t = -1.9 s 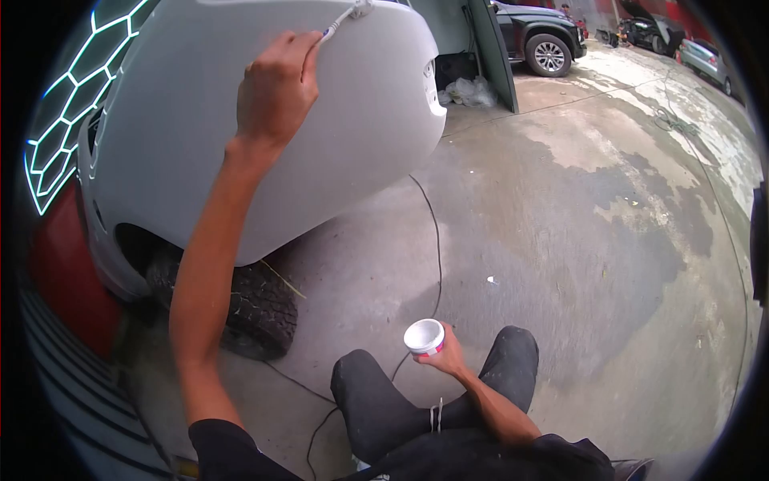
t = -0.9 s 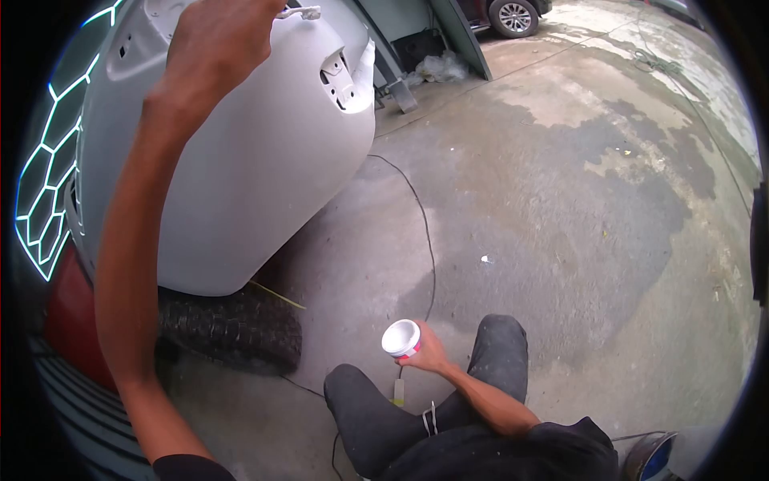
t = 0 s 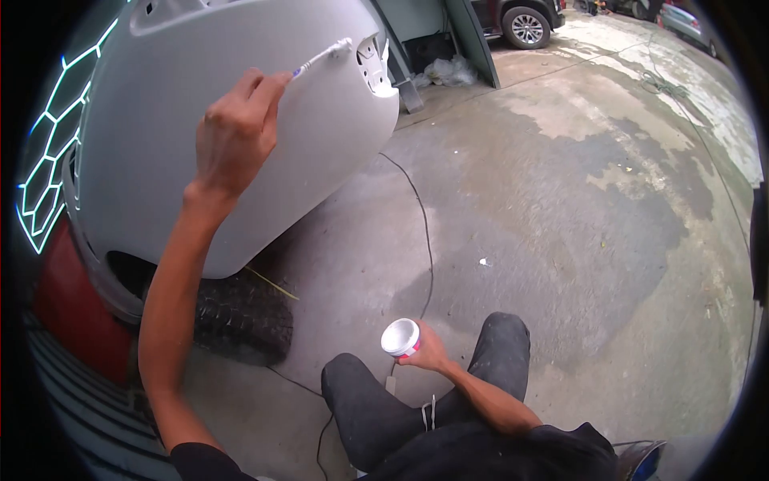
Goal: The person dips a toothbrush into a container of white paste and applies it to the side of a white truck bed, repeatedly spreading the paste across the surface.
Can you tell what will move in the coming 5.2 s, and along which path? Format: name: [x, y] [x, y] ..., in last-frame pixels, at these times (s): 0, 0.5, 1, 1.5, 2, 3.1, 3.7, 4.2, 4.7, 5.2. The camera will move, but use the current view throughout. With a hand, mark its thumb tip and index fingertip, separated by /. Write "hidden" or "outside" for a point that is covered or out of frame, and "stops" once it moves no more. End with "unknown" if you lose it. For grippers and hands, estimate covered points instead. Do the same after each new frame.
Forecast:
white and blue toothbrush: [312, 61] [343, 133] [316, 133] [204, 109] [225, 115] [287, 134] [166, 135] [183, 168] [192, 207] [181, 200]
red and white paste tub: [402, 339] [401, 339] [399, 341] [401, 345] [402, 345] [399, 349] [402, 348] [396, 349] [394, 359] [394, 357]
left hand: [275, 94]/[289, 78] [308, 157]/[324, 141] [288, 160]/[293, 147] [201, 131]/[196, 120] [216, 132]/[214, 120] [260, 153]/[264, 140] [170, 155]/[166, 145] [186, 173]/[184, 164] [196, 219]/[193, 212] [186, 213]/[182, 205]
right hand: [398, 359]/[409, 320] [398, 361]/[410, 321] [397, 363]/[407, 324] [397, 366]/[407, 328] [397, 364]/[407, 328] [398, 369]/[407, 331] [398, 369]/[407, 331] [390, 372]/[403, 331] [387, 381]/[400, 342] [389, 378]/[399, 340]

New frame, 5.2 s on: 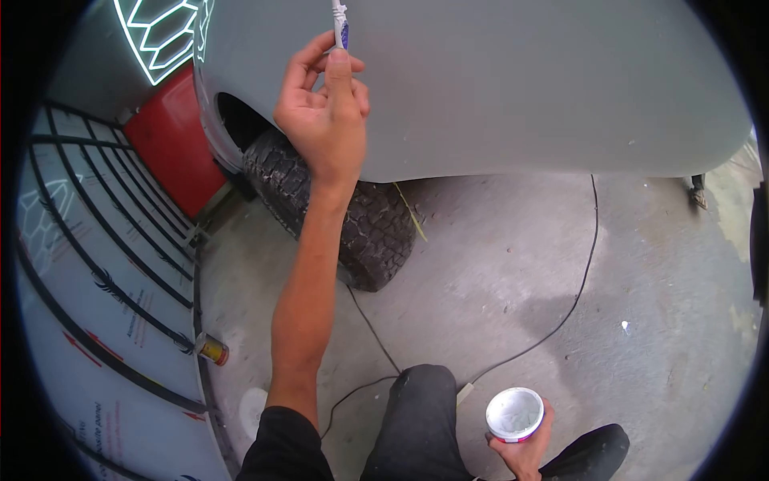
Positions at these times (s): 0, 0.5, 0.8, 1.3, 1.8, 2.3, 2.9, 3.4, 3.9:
white and blue toothbrush: [341, 24] outside outside outside [670, 92] hidden hidden outside outside
red and white paste tub: [514, 416] [527, 412] stops
left hand: [342, 50]/[340, 36] outside outside outside [607, 97]/[656, 80] [660, 80]/[708, 68] unknown
right hand: [491, 436]/[533, 401] [504, 434]/[547, 399] [510, 431]/[553, 397] stops

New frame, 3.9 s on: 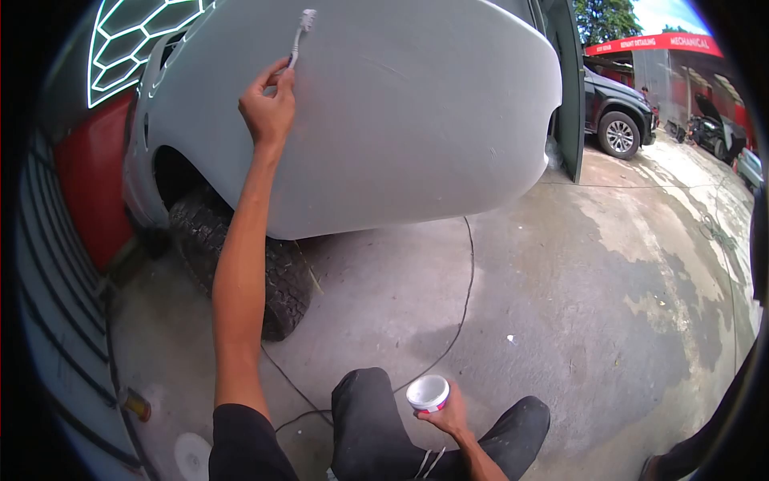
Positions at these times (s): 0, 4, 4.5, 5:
white and blue toothbrush: [294, 52] hidden [256, 336] [298, 388]
red and white paste tub: [429, 394] hidden [458, 328] [475, 343]
black power cable: [297, 388] [297, 388] [297, 388] [319, 409]

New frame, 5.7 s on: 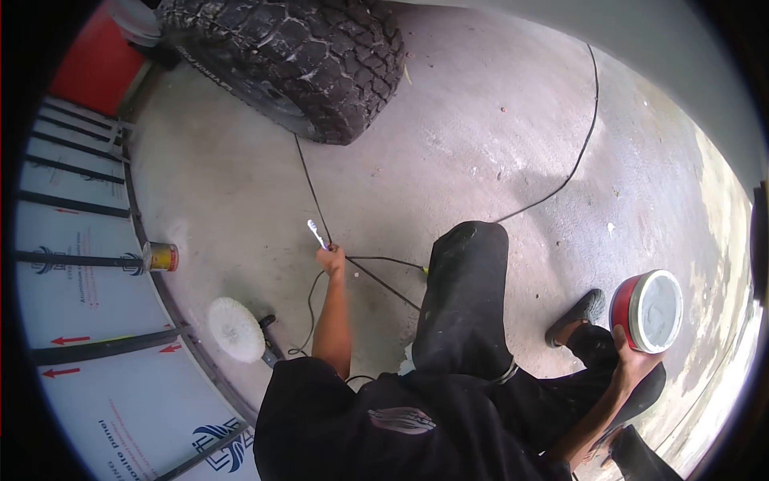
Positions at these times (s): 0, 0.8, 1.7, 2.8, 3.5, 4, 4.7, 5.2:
white and blue toothbrush: [318, 237] [257, 212] [209, 208] [164, 154] [137, 182] [160, 167] [129, 158] [117, 203]
red and white paste tub: [648, 311] [636, 286] [511, 232] [85, 111] hidden hidden hidden hidden
black power cable: [348, 260] [271, 226] [235, 228] [106, 145] [70, 154] hidden hidden hidden
left hand: [333, 245]/[333, 249] [267, 204]/[269, 210] [222, 203]/[225, 199] [167, 146]/[167, 146] [137, 181]/[141, 179] [156, 178]/[162, 186] [124, 167]/[132, 173] [115, 212]/[119, 220]
right hand: [618, 330]/[659, 307] [603, 314]/[658, 275] [488, 314]/[527, 174] [70, 149]/[90, 121] unknown

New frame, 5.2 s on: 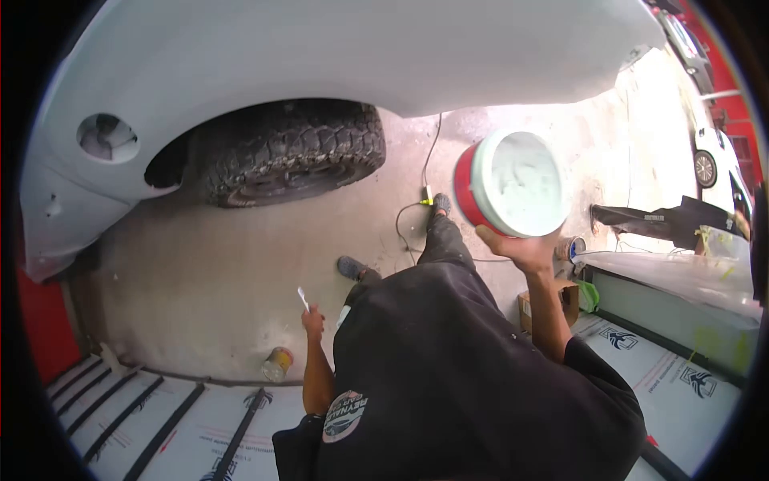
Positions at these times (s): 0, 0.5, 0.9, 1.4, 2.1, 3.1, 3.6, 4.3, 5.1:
white and blue toothbrush: [305, 302] [372, 233] [488, 121] [621, 148] [637, 224] [580, 97] [575, 88] [541, 74] [558, 88]
red and white paste tub: [512, 184] [546, 186] [579, 152] [610, 146] [628, 211] [649, 154] [639, 150] stops
left hand: [314, 304]/[317, 308] [367, 244]/[362, 242] [481, 136]/[475, 128] [616, 149]/[616, 144] [637, 228]/[633, 224] [586, 109]/[578, 103] [575, 96]/[572, 93] [547, 84]/[545, 88] [563, 96]/[561, 96]
right hand: [472, 227]/[518, 157] [521, 213]/[565, 164] [566, 172]/[594, 137] [601, 168]/[620, 128] [626, 231]/[633, 190] [650, 173]/[647, 140] [641, 169]/[637, 136] [636, 169]/[631, 137] [634, 168]/[631, 138]

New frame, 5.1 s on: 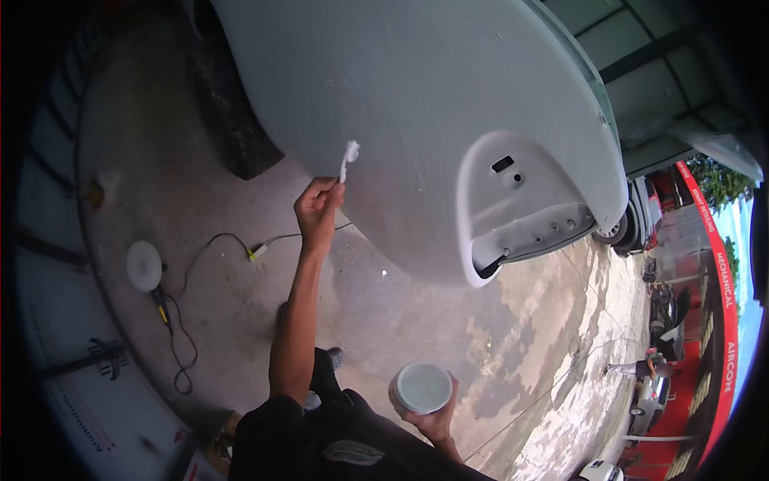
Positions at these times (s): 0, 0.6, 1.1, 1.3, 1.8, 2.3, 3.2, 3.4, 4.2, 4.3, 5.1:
white and blue toothbrush: [344, 170] [331, 179] [341, 213] [375, 254] [365, 257] [392, 315] [400, 391] [395, 375] [334, 206] [357, 228] [364, 239]
red and white paste tub: [422, 390] [419, 396] [418, 398] [419, 399] [427, 400] [435, 382] [404, 381] [389, 373] [356, 390] [357, 393] [408, 392]
left hand: [343, 188]/[342, 186] [333, 192]/[333, 198] [345, 220]/[344, 226] [366, 256]/[363, 259] [367, 264]/[366, 267] [374, 327]/[375, 327] [389, 385]/[388, 383] [371, 367]/[370, 362] [329, 219]/[332, 213] [342, 233]/[345, 226] [360, 250]/[364, 245]
right hand: [396, 405]/[439, 372] [396, 415]/[437, 380] [394, 416]/[434, 383] [395, 414]/[433, 384] [403, 416]/[444, 387] [412, 400]/[452, 368] [380, 402]/[423, 363] [365, 391]/[410, 357] [324, 401]/[378, 382] [325, 406]/[378, 384] [382, 408]/[425, 379]

